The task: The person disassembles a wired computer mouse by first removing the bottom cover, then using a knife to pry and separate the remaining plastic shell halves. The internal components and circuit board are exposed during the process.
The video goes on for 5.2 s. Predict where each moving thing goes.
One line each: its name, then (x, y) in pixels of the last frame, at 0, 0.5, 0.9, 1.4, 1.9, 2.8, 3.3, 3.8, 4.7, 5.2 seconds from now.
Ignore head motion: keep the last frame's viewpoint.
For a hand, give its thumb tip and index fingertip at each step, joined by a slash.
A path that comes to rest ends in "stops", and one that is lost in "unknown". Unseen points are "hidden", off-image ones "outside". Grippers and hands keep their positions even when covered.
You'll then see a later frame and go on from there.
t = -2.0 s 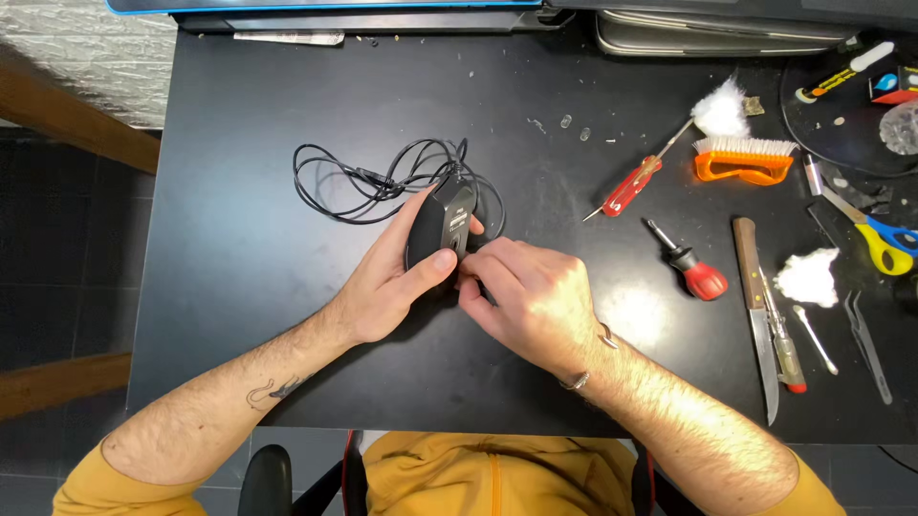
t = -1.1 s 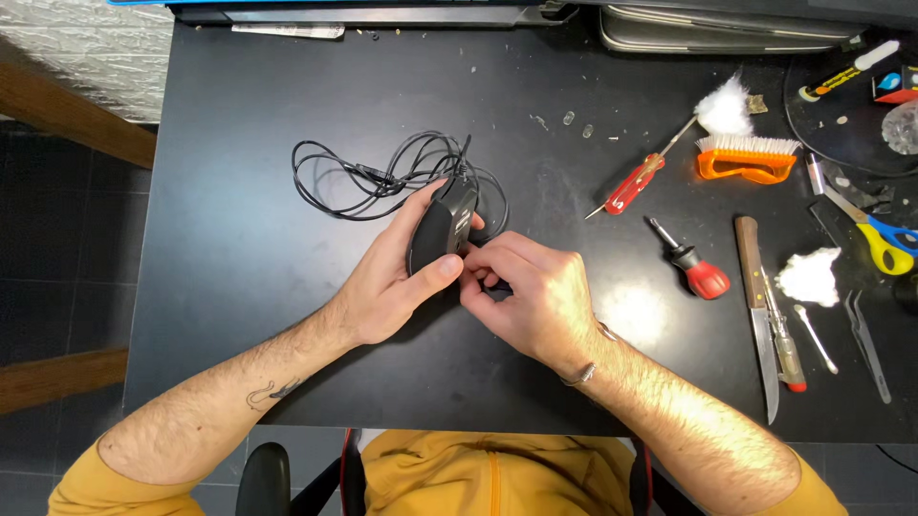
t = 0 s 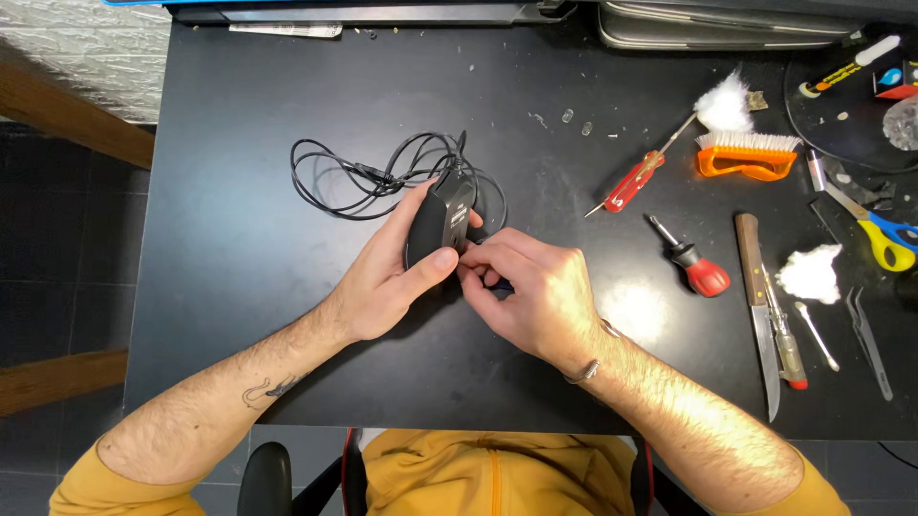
black mouse top shell: (423, 229) (428, 229) (426, 228) (423, 229) (433, 238) (424, 227) (421, 225) (409, 214) (374, 179) (366, 171)
wired mouse base with circuit board: (456, 229) (461, 229) (459, 228) (455, 226) (459, 234) (457, 226) (455, 224) (441, 217) (407, 198) (398, 189)
left hand: (452, 251)/(460, 183) (464, 259)/(468, 186) (463, 251)/(472, 194) (459, 258)/(460, 184) (462, 276)/(453, 180) (457, 249)/(467, 189) (452, 241)/(465, 205) (437, 221)/(451, 220) (402, 181)/(424, 197) (392, 171)/(412, 182)
right hand: (470, 263)/(464, 264) (471, 267)/(468, 270) (478, 266)/(477, 277) (467, 264)/(465, 264) (470, 263)/(474, 266) (477, 259)/(474, 269) (474, 260)/(473, 270) (473, 258)/(474, 264) (633, 131)/(648, 131) (625, 120)/(636, 121)

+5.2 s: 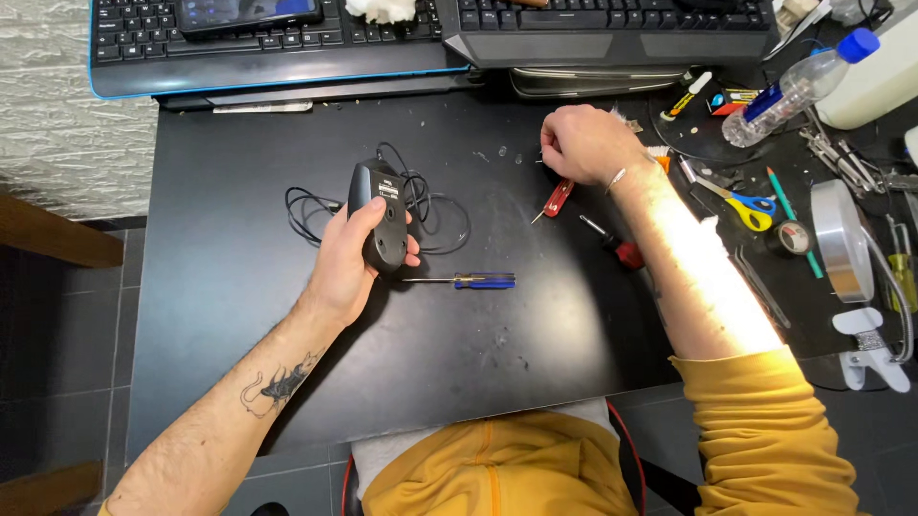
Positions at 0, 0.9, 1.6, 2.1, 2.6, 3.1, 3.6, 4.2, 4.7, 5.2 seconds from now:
black mouse top shell: (360, 204) (359, 210) (363, 219) (416, 226) (441, 226) (441, 229) (447, 231) (442, 236) stops
wired mouse base with circuit board: (387, 215) (386, 220) (391, 216) (432, 227) (462, 228) (461, 230) stops
left hand: (383, 200)/(397, 210) (371, 191)/(404, 208) (358, 189)/(409, 197) (429, 255)/(410, 190) (460, 276)/(434, 197) (456, 279)/(434, 198) (454, 285)/(437, 191) (440, 289)/(433, 188) stops
right hand: (548, 152)/(556, 152) (458, 295)/(471, 276) (469, 285)/(467, 275) (458, 294)/(455, 241) (439, 257)/(434, 212) (442, 264)/(433, 215) (447, 255)/(436, 204) (440, 262)/(432, 206) stops

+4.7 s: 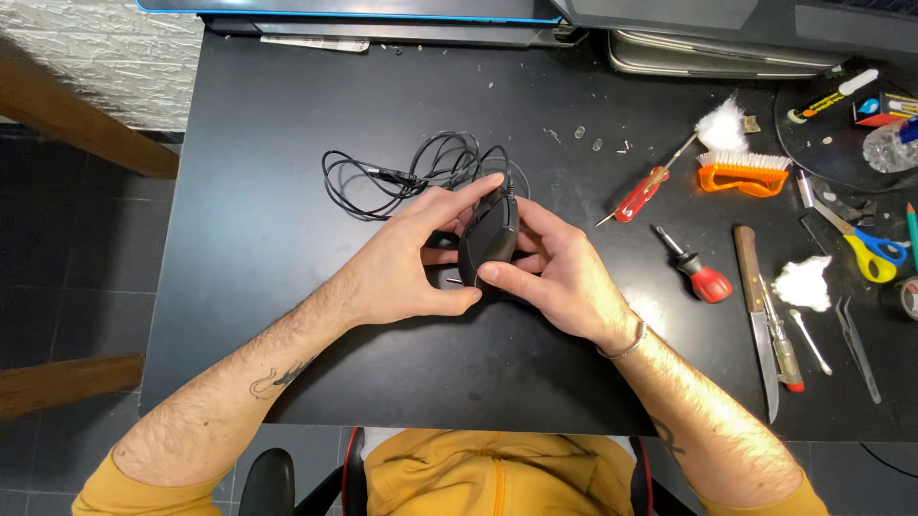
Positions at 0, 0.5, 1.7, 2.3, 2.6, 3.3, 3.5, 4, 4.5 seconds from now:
black mouse top shell: (486, 236) (486, 238) (473, 220) (435, 193) (415, 172) (380, 162) (372, 153) (361, 146) (439, 200)
wired mouse base with circuit board: (509, 238) (510, 240) (522, 227) (522, 217) (520, 217) (492, 210) (467, 185) (429, 157) (421, 152)
left hand: (476, 300)/(491, 176) (478, 300)/(494, 179) (464, 270)/(477, 164) (410, 170)/(454, 148) (383, 152)/(430, 134) (337, 141)/(400, 117) (325, 126)/(389, 113) (312, 118)/(377, 99) (404, 189)/(449, 156)
right hand: (476, 271)/(478, 197) (483, 271)/(481, 197) (525, 218)/(509, 239) (550, 200)/(512, 180) (549, 204)/(510, 183) (516, 200)/(496, 187) (494, 173)/(478, 179) (446, 138)/(448, 133) (521, 275)/(517, 277)

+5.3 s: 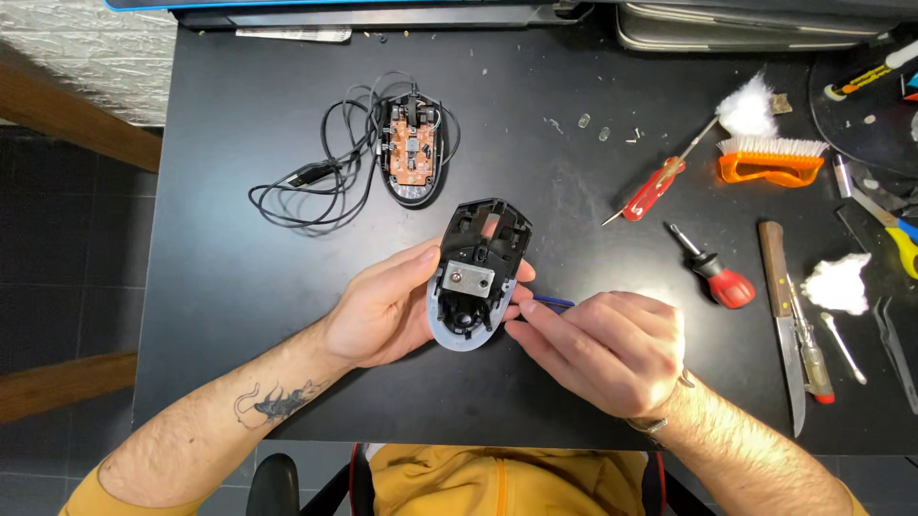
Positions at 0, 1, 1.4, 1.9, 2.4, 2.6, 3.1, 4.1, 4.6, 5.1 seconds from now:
black mouse top shell: (475, 274) (485, 279) (509, 294) (489, 293) (493, 285) (494, 287) (493, 286) (478, 279) (480, 279) (492, 286)
left hand: (443, 250)/(505, 225) (453, 278)/(512, 255) (481, 313)/(520, 258) (474, 335)/(483, 243) (488, 336)/(476, 249) (491, 339)/(477, 255) (487, 341)/(471, 252) (479, 297)/(461, 268) (472, 296)/(480, 264) (492, 328)/(478, 274)
right hand: (526, 307)/(522, 300) (464, 373)/(506, 282) (483, 326)/(502, 283) (512, 312)/(516, 285) (517, 315)/(523, 314) (516, 314)/(521, 312) (517, 321)/(525, 316) (513, 301)/(521, 300) (524, 298)/(514, 312) (538, 296)/(532, 315)

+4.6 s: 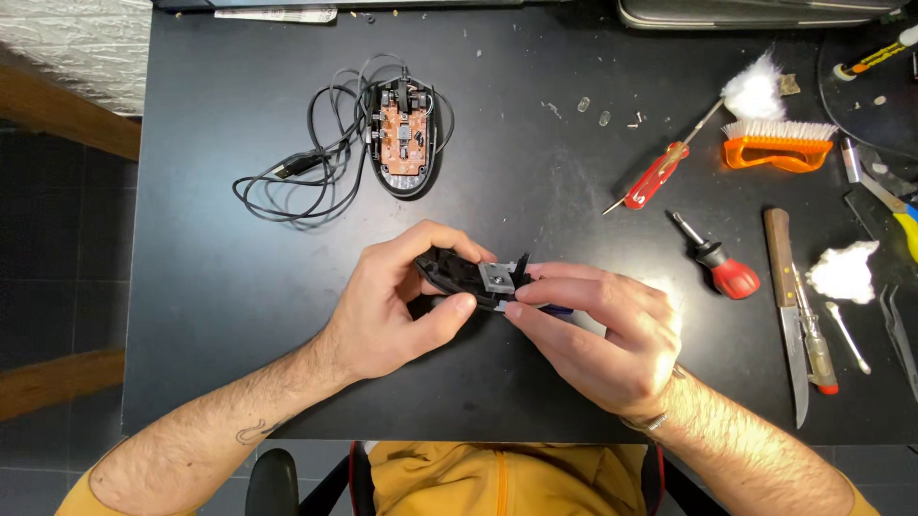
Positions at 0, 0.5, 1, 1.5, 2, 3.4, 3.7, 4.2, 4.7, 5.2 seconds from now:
black mouse top shell: (478, 278) (491, 286) (497, 295) (501, 298) (469, 271) (421, 208) (424, 213) (399, 212) (399, 227) (409, 241)
wooden-handled knife: (787, 307) (787, 307) (787, 307) (787, 307) (787, 307) (782, 272) (797, 291) (710, 406) (533, 372) (517, 381)
left hand: (470, 296)/(478, 262) (491, 329)/(476, 273) (478, 328)/(466, 306) (462, 322)/(470, 308) (474, 300)/(437, 265) (436, 242)/(405, 140) (449, 261)/(419, 132) (443, 267)/(402, 130) (443, 275)/(410, 150) (459, 287)/(426, 171)
right hand: (524, 298)/(513, 312) (538, 296)/(532, 316) (546, 321)/(537, 332) (543, 317)/(543, 332) (531, 296)/(529, 300) (762, 287)/(800, 288) (777, 294)/(811, 287) (681, 383)/(725, 440) (550, 426)/(545, 369) (521, 396)/(515, 391)

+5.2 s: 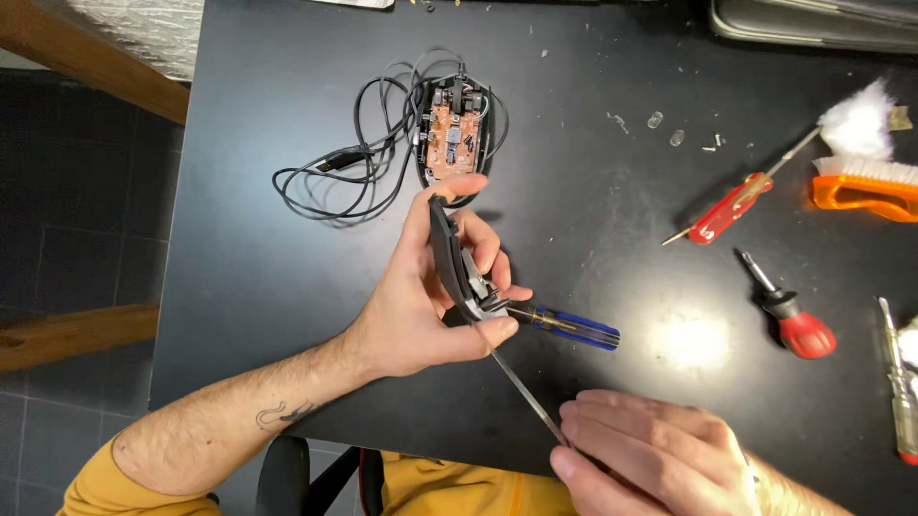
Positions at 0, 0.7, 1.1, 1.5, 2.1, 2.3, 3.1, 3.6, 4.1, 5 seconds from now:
black mouse top shell: (459, 267) (456, 264) (456, 264) (455, 263) (451, 264) (447, 273) (452, 287) (461, 280) (491, 287) (518, 312)
wooden-handled knife: (565, 441) (551, 421) (554, 420) (552, 420) (550, 417) (549, 424) (549, 433) (556, 424) (623, 395) (629, 393)
left hand: (508, 322)/(487, 192) (512, 324)/(464, 243) (514, 323)/(463, 247) (513, 322)/(459, 246) (511, 314)/(449, 247) (511, 318)/(443, 258) (505, 341)/(464, 267) (506, 337)/(503, 248) (478, 319)/(545, 218) (503, 319)/(566, 263)
right hand: (564, 453)/(560, 447) (566, 467)/(563, 429) (575, 456)/(567, 436) (574, 461)/(566, 437) (575, 457)/(565, 434) (570, 467)/(561, 442) (568, 473)/(561, 433) (576, 469)/(568, 414) (638, 425)/(632, 414) (638, 423)/(641, 407)

